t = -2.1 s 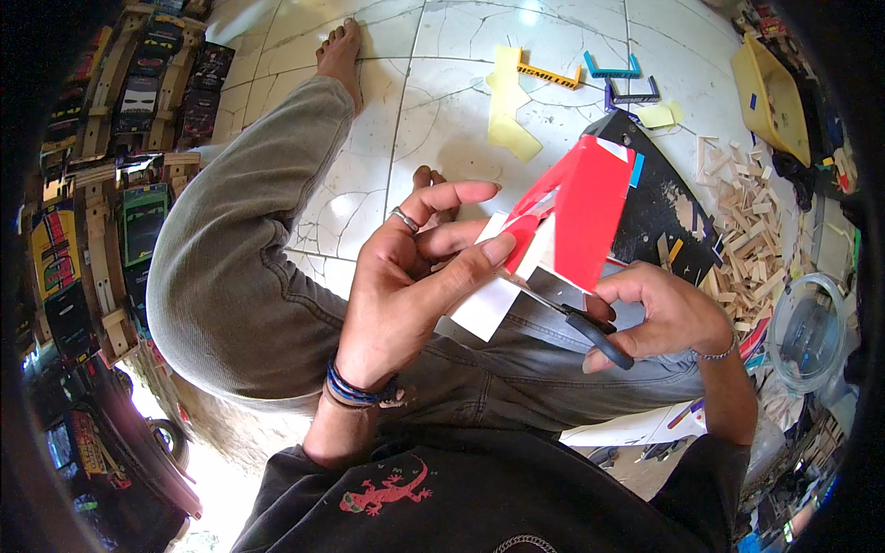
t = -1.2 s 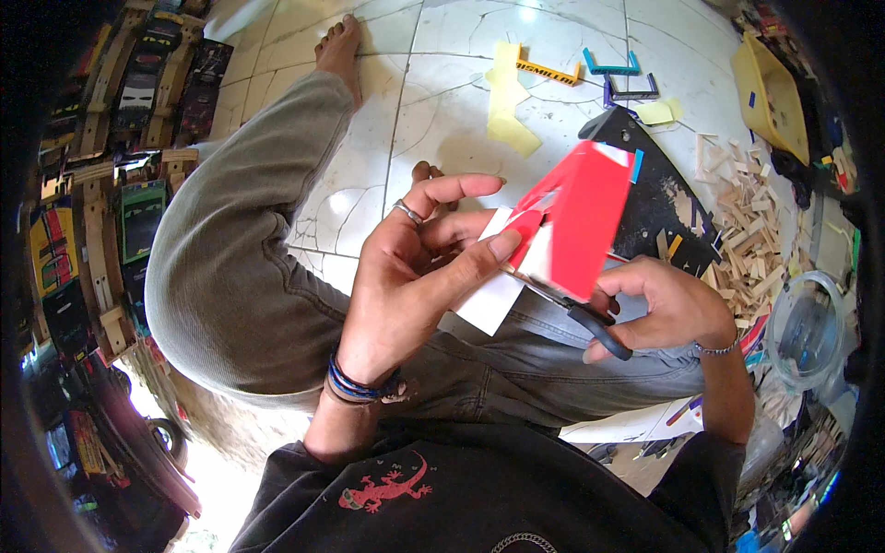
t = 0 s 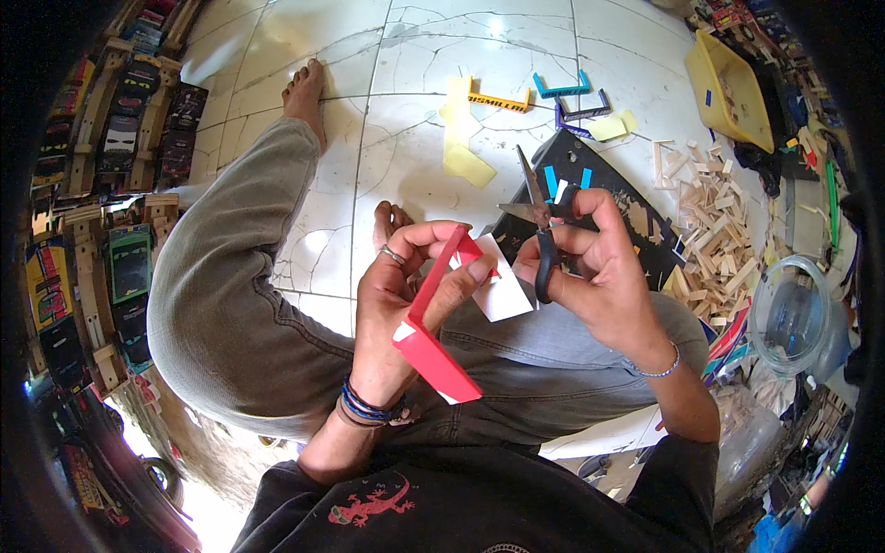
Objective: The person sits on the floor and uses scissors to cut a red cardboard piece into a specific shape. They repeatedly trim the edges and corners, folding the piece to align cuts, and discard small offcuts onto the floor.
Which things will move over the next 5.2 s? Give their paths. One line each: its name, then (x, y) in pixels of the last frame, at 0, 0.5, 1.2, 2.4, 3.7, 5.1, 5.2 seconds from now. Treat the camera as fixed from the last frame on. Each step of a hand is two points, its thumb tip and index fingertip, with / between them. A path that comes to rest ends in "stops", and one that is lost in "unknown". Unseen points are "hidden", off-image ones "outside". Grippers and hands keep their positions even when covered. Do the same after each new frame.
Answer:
red BISMILLAH cardboard piece: (434, 293) (432, 316) (400, 305) (409, 304) (402, 304) (374, 297) (375, 297)
black-handled scissors: (542, 221) (621, 135) (641, 154) (635, 152) (658, 134) (491, 282) (490, 282)
left hand: (474, 269)/(458, 232) (466, 255)/(452, 227) (446, 238)/(432, 220) (456, 241)/(444, 222) (451, 239)/(442, 219) (421, 222)/(394, 223) (422, 223)/(394, 223)
right hand: (525, 273)/(552, 211) (639, 159)/(648, 126) (647, 178)/(656, 157) (636, 172)/(651, 143) (643, 159)/(657, 135) (479, 351)/(510, 303) (478, 350)/(510, 303)

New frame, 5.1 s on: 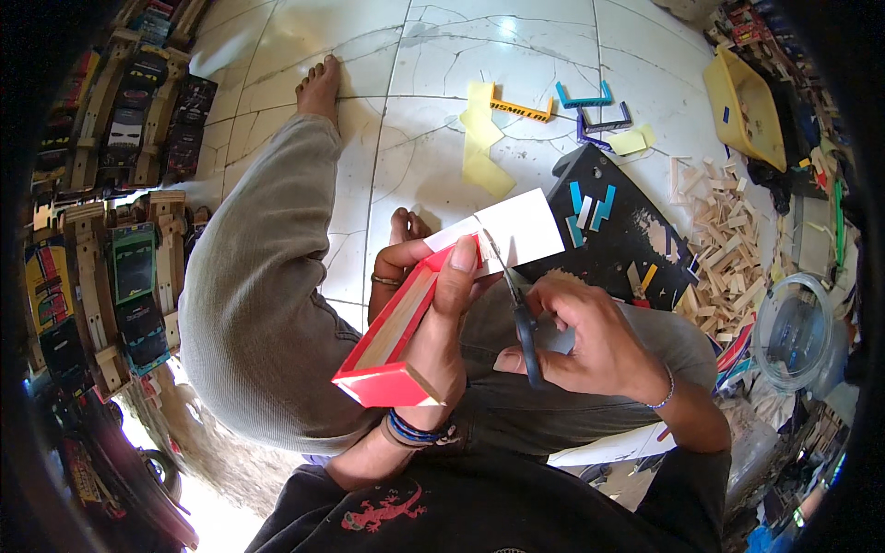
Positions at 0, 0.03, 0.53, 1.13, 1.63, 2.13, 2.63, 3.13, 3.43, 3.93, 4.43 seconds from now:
red BISMILLAH cardboard piece: (401, 318) (402, 319) (403, 321) (399, 319) (361, 300) (379, 333) (436, 310) (440, 288) (459, 263) (454, 221) (467, 222)
black-handled scissors: (519, 304) (518, 305) (518, 301) (515, 293) (575, 219) (584, 223) (594, 228) stops
left hand: (455, 244)/(421, 240) (456, 246)/(422, 241) (458, 246)/(421, 240) (457, 248)/(433, 243) (403, 252)/(394, 236) (450, 292)/(407, 257) (486, 331)/(450, 264) (441, 305)/(429, 262) (453, 311)/(442, 266) (459, 288)/(450, 249) (488, 336)/(451, 248)
right hand: (502, 372)/(534, 324) (502, 371)/(534, 324) (502, 367)/(539, 323) (505, 354)/(540, 319) (594, 242)/(599, 232) (541, 282)/(520, 247) (521, 290)/(514, 266) (535, 300)/(516, 277) (538, 325)/(521, 286) (511, 339)/(519, 291) (535, 340)/(537, 308)

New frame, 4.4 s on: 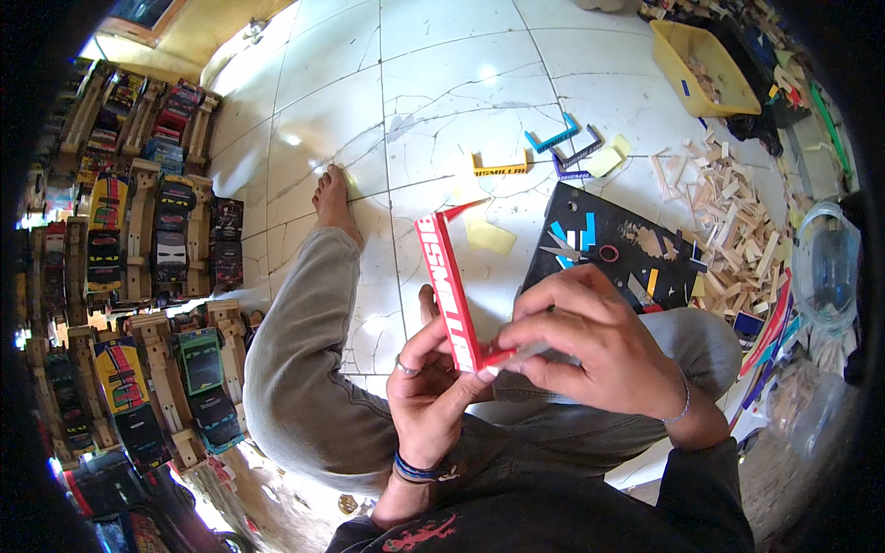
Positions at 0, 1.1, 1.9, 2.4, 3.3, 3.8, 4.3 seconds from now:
red BISMILLAH cardboard piece: (447, 290) (476, 326) (529, 348) (495, 358) (447, 301) (468, 329) (492, 388)
left hand: (488, 373)/(442, 312) (493, 407)/(463, 371) (513, 432)/(507, 390) (483, 427)/(457, 382) (456, 386)/(400, 331) (480, 379)/(410, 317) (480, 376)/(441, 335)
right hand: (524, 368)/(513, 342) (536, 391)/(544, 375) (551, 426)/(547, 402) (521, 417)/(516, 382) (501, 385)/(507, 358) (502, 371)/(495, 348) (504, 364)/(497, 334)

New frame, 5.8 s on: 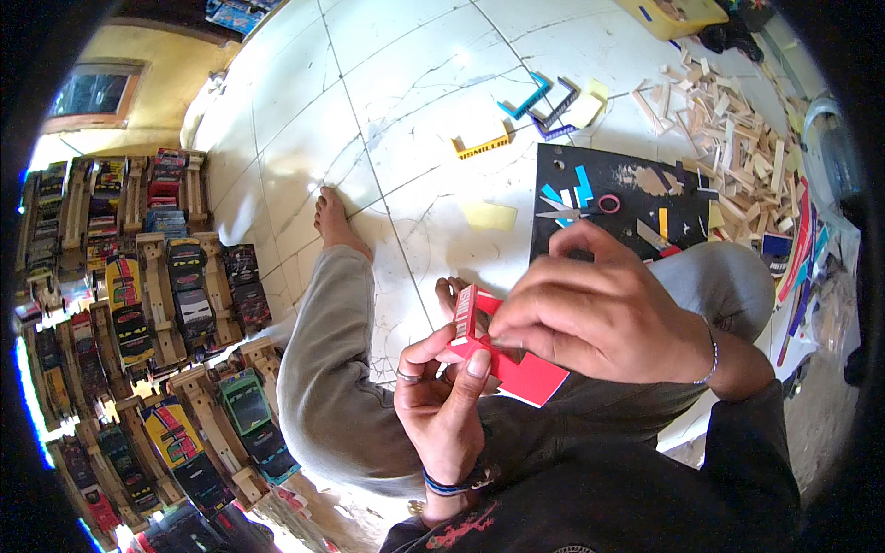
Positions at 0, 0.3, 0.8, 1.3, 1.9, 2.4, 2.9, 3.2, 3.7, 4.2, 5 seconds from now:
red BISMILLAH cardboard piece: (473, 329) (459, 320) (431, 323) (424, 328) (412, 316) (412, 328) (398, 345) (392, 375) (396, 384) (399, 388) (471, 320)
left hand: (472, 361)/(440, 326) (473, 362)/(436, 329) (480, 377)/(431, 362) (488, 374)/(441, 373) (456, 373)/(405, 365) (469, 375)/(395, 370) (495, 407)/(468, 390) (495, 404)/(469, 411) (469, 431)/(452, 406) (478, 443)/(478, 432) (430, 361)/(457, 337)
right hand: (518, 347)/(509, 329) (515, 358)/(491, 342) (498, 363)/(481, 344) (504, 362)/(492, 350) (497, 350)/(485, 333) (498, 360)/(484, 345) (513, 400)/(501, 377) (516, 402)/(505, 389) (520, 415)/(497, 398) (520, 413)/(506, 392) (504, 383)/(494, 362)

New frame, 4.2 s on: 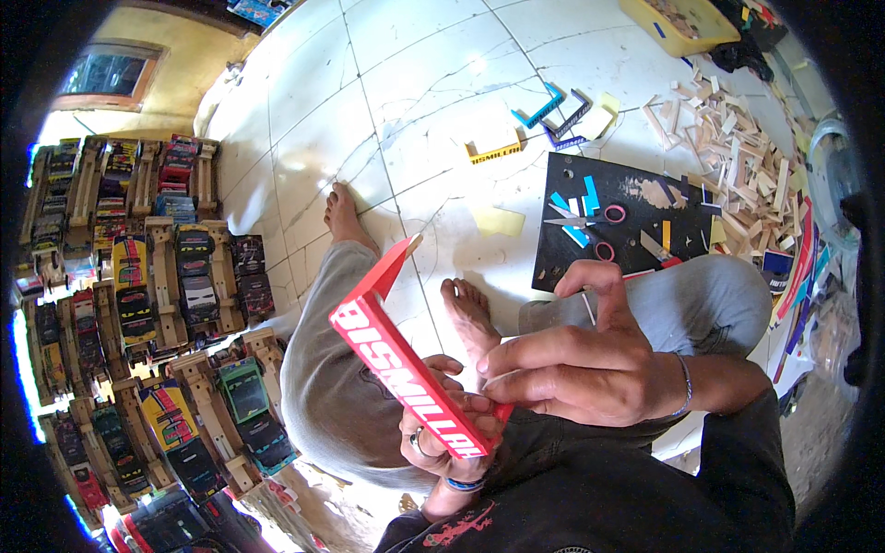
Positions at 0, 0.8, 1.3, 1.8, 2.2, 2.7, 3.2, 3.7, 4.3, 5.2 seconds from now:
red BISMILLAH cardboard piece: (405, 376) (478, 315) (493, 329) (501, 366) (517, 361) (510, 387) (517, 388) (513, 384) (526, 392) (522, 363)
left hand: (480, 433)/(480, 424) (436, 353)/(463, 333) (469, 362)/(485, 334) (475, 355)/(474, 335) (485, 343)/(488, 311) (488, 340)/(485, 327) (491, 346)/(482, 327) (484, 341)/(475, 323) (501, 351)/(481, 334) (503, 363)/(470, 343)
right hand: (521, 407)/(509, 385) (507, 377)/(499, 356) (524, 362)/(496, 363) (513, 365)/(498, 357) (506, 314)/(501, 296) (506, 330)/(500, 318) (509, 335)/(507, 319) (515, 337)/(507, 309) (517, 341)/(508, 319) (508, 340)/(488, 332)

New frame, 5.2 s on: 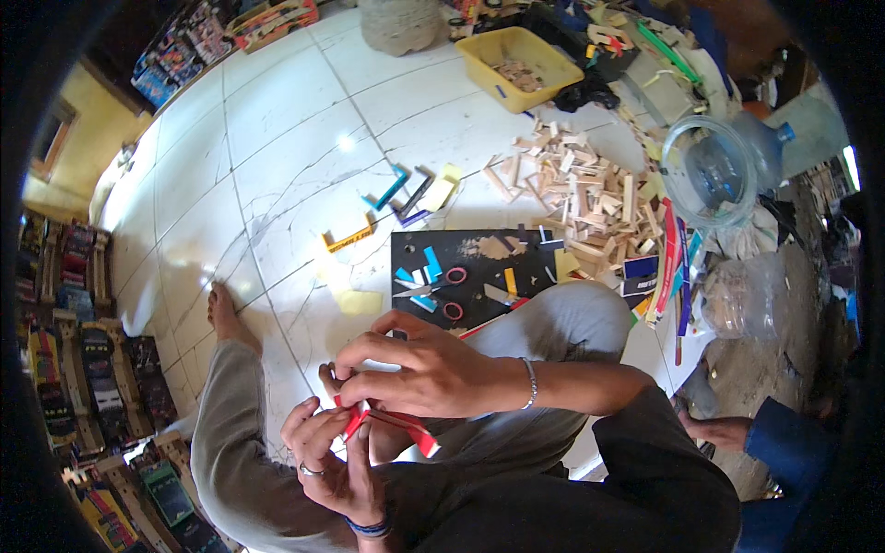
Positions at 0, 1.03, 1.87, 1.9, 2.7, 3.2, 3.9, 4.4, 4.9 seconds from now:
red BISMILLAH cardboard piece: (387, 420) (308, 385) (314, 387) (314, 386) (384, 342) (385, 319) (386, 319) (391, 323) (384, 348)
black-handled scissors: (433, 290) (444, 287) (392, 244) (381, 249) (386, 293) (396, 328) (389, 301) (397, 303) (373, 313)
left hand: (373, 424)/(338, 411) (299, 414)/(288, 401) (339, 414)/(307, 399) (345, 414)/(311, 398) (407, 402)/(387, 387) (398, 392)/(387, 381) (403, 387)/(384, 365) (415, 387)/(392, 360) (408, 395)/(393, 373)
right hand: (371, 403)/(349, 399) (469, 293)/(473, 274) (422, 275)/(429, 286) (417, 277)/(418, 287) (394, 348)/(398, 325) (393, 359)/(404, 331) (393, 336)/(403, 320) (397, 329)/(408, 317) (389, 341)/(392, 329)

